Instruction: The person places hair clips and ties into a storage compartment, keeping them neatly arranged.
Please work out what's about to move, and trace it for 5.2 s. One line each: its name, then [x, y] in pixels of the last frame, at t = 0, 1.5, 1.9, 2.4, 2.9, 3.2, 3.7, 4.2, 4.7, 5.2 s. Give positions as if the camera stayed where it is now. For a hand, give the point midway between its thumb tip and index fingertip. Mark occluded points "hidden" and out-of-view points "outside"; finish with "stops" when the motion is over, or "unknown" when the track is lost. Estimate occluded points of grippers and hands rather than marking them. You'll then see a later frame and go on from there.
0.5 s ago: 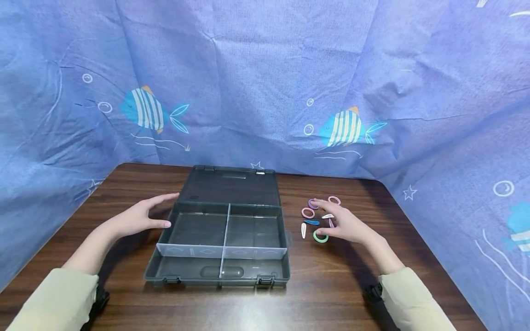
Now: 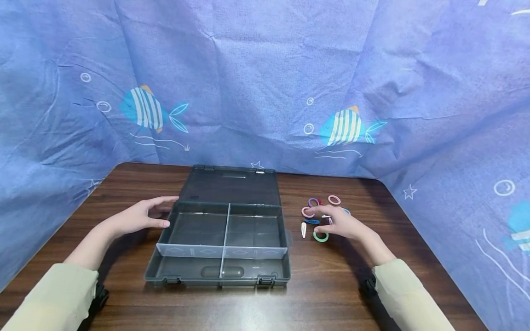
green hair tie: [320, 235] [320, 234] [318, 233] [310, 221] [297, 208] [286, 202] [262, 191] [238, 195] [209, 206] [191, 219]
right hand: [312, 223] [317, 232] [314, 230] [306, 218] [292, 204] [281, 197] [257, 187] [233, 190] [204, 200] [185, 213]

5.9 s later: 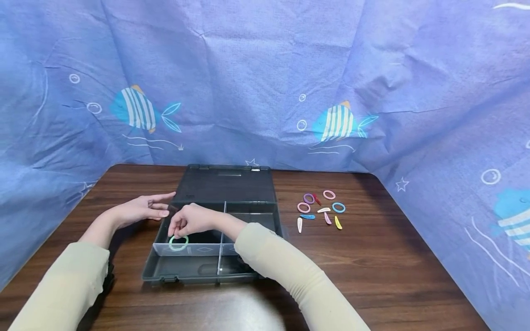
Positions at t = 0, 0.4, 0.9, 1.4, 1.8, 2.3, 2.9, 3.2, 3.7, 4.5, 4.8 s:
right hand: [170, 237] [169, 239] [172, 238] [181, 228] [199, 218] [234, 211] [284, 203] [305, 203] [325, 200] [339, 202] [342, 203]

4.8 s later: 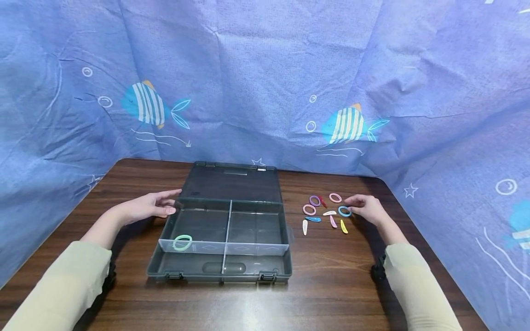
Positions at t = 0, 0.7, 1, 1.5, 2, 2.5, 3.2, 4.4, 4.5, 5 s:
blue hair tie: [344, 211] [346, 212] [346, 212] [346, 212] [346, 208] [341, 199] [330, 187] [269, 172] [263, 172] [237, 172]
right hand: [349, 206] [349, 208] [347, 208] [350, 208] [350, 203] [345, 195] [333, 181] [270, 165] [264, 164] [235, 165]

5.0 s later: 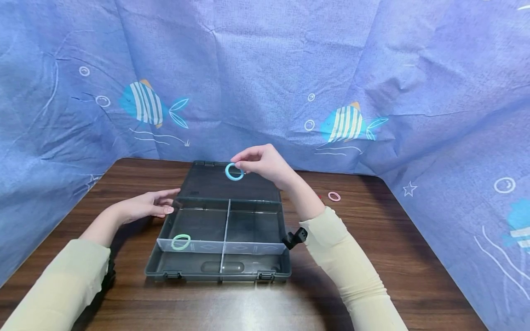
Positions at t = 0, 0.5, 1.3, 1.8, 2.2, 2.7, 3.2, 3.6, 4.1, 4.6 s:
blue hair tie: [234, 172] [209, 184] [192, 218] [194, 236] [197, 237] [198, 243] stops
right hand: [233, 164] [208, 176] [186, 212] [186, 232] [190, 231] [191, 238] [190, 234] [199, 227] [212, 222] [231, 217]

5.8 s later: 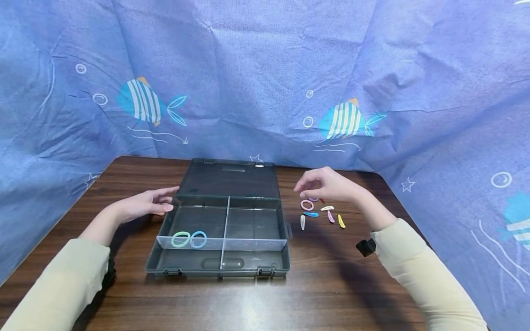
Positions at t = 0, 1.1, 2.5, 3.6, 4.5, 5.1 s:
pink hair tie: [307, 205] [307, 205] [307, 205] [305, 202] [301, 190] [284, 181]
right hand: [299, 196] [307, 200] [305, 203] [303, 199] [299, 187] [282, 176]

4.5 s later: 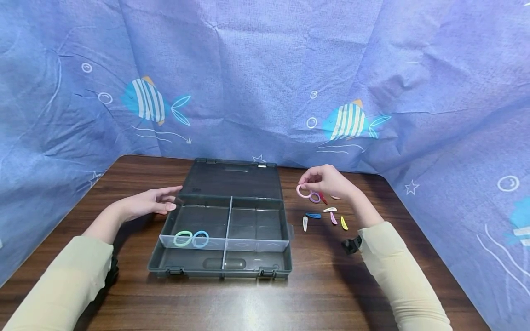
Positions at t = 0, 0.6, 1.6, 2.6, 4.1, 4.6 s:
pink hair tie: [304, 191] [288, 182] [243, 183] [217, 206] [218, 239] [218, 239]
right hand: [302, 188] [285, 177] [238, 177] [211, 202] [213, 235] [210, 233]

